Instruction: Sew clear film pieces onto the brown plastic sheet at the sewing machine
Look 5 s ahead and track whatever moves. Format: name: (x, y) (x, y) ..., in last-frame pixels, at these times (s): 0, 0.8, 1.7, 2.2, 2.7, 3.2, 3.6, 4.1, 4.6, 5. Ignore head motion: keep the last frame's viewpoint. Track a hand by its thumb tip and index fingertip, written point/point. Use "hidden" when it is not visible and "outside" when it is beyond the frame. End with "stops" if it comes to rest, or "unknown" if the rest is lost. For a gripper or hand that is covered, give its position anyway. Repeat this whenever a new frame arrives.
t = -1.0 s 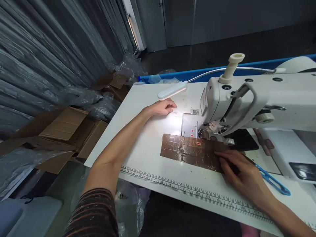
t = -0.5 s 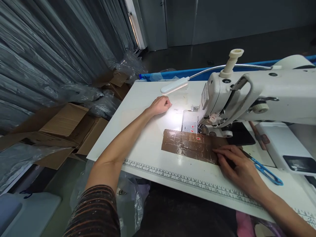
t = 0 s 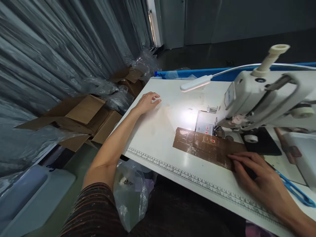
clear film piece: (160, 118) (168, 119) (177, 132) (189, 150) (199, 169) (207, 149) (204, 146) (205, 144) (204, 143) (202, 141)
left hand: (159, 102)/(160, 100) (148, 113)/(149, 115) (174, 134)/(174, 130) (174, 133)/(178, 128) (174, 113)/(174, 114) (153, 109)/(152, 109) (168, 112)/(170, 108) (202, 130)/(198, 133) (202, 125)/(197, 128) (200, 120)/(193, 124)
right hand: (235, 165)/(228, 157) (186, 121)/(187, 115) (173, 137)/(173, 110) (193, 148)/(185, 148) (206, 160)/(203, 170) (207, 146)/(209, 154) (201, 146)/(205, 153) (217, 152)/(212, 146) (214, 135)/(218, 140) (220, 128)/(222, 139)

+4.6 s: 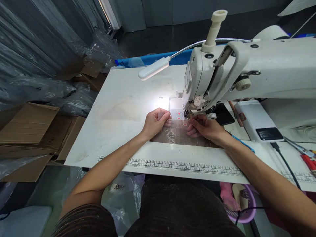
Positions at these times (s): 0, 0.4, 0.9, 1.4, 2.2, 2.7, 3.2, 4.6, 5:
clear film piece: (178, 130) (175, 129) (180, 134) (184, 132) (176, 132) (175, 132) (176, 131) (178, 125) (178, 125)
left hand: (172, 114)/(169, 117) (169, 109)/(164, 115) (175, 121)/(167, 121) (177, 145)/(178, 137) (171, 126)/(168, 115) (172, 125)/(168, 117) (172, 125)/(168, 116) (180, 127)/(185, 118) (180, 128)/(186, 118)
right hand: (185, 120)/(189, 123) (188, 113)/(192, 122) (191, 143)/(191, 136) (193, 129)/(195, 128) (188, 129)/(181, 124) (190, 131)/(181, 127) (191, 135)/(181, 133) (191, 133)/(182, 130) (191, 133)/(182, 130)

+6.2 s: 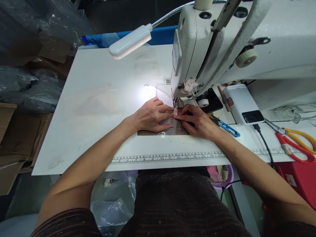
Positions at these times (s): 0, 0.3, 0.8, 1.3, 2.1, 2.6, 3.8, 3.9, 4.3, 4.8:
left hand: (172, 127)/(171, 118) (172, 124)/(173, 114) (171, 117)/(172, 108) (171, 125)/(172, 122) (171, 122)/(171, 122) (168, 119)/(171, 120) (171, 126)/(172, 125) (170, 125)/(173, 123) (169, 124)/(173, 117) (169, 124)/(173, 113)
right hand: (181, 123)/(173, 120) (181, 121)/(172, 116) (182, 119)/(174, 112) (187, 114)/(179, 112) (187, 115)/(179, 113) (187, 114)/(179, 113) (182, 119)/(173, 113) (181, 118)/(173, 111) (181, 120)/(173, 115) (179, 119)/(172, 112)

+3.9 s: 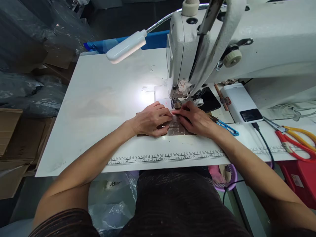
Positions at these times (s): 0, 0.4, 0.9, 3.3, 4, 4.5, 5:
clear film piece: (167, 110) (166, 112) (167, 111) (158, 97) (157, 91) (162, 105) (157, 113)
blue thread snips: (224, 125) (224, 125) (224, 125) (224, 125) (224, 125) (224, 125) (217, 123)
left hand: (169, 126)/(171, 123) (168, 125)/(171, 118) (167, 124)/(171, 114) (151, 91)/(143, 94) (145, 85)/(148, 84) (160, 102)/(155, 102) (162, 110)/(163, 101)

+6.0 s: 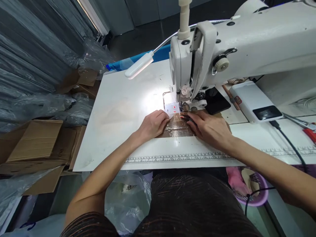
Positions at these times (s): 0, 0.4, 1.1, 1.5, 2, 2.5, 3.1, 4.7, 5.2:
clear film piece: (171, 120) (170, 125) (166, 128) (168, 126) (178, 123) (178, 126) (180, 126) (168, 125) (168, 125)
blue thread snips: (187, 116) (183, 114) (180, 118) (191, 122) (199, 120) (188, 119) (190, 121) (217, 125) (217, 125)
left hand: (169, 120)/(168, 122) (177, 133)/(178, 133) (191, 158)/(189, 147) (184, 146)/(183, 141) (186, 129)/(181, 113) (185, 139)/(178, 114) (189, 131)/(183, 115) (177, 111)/(175, 110) (177, 108)/(177, 110)
right hand: (189, 122)/(187, 115) (184, 116)/(185, 114) (174, 118)/(182, 124) (189, 121)/(198, 129) (197, 118)/(204, 127) (189, 120)/(197, 125) (189, 118)/(197, 130) unknown

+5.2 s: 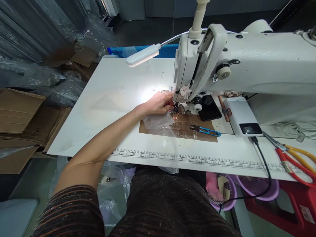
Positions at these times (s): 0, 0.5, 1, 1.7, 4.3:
left hand: (172, 108)/(172, 110) (168, 103)/(167, 105) (156, 97)/(160, 95) (171, 112)/(174, 107) (168, 120)/(167, 117)

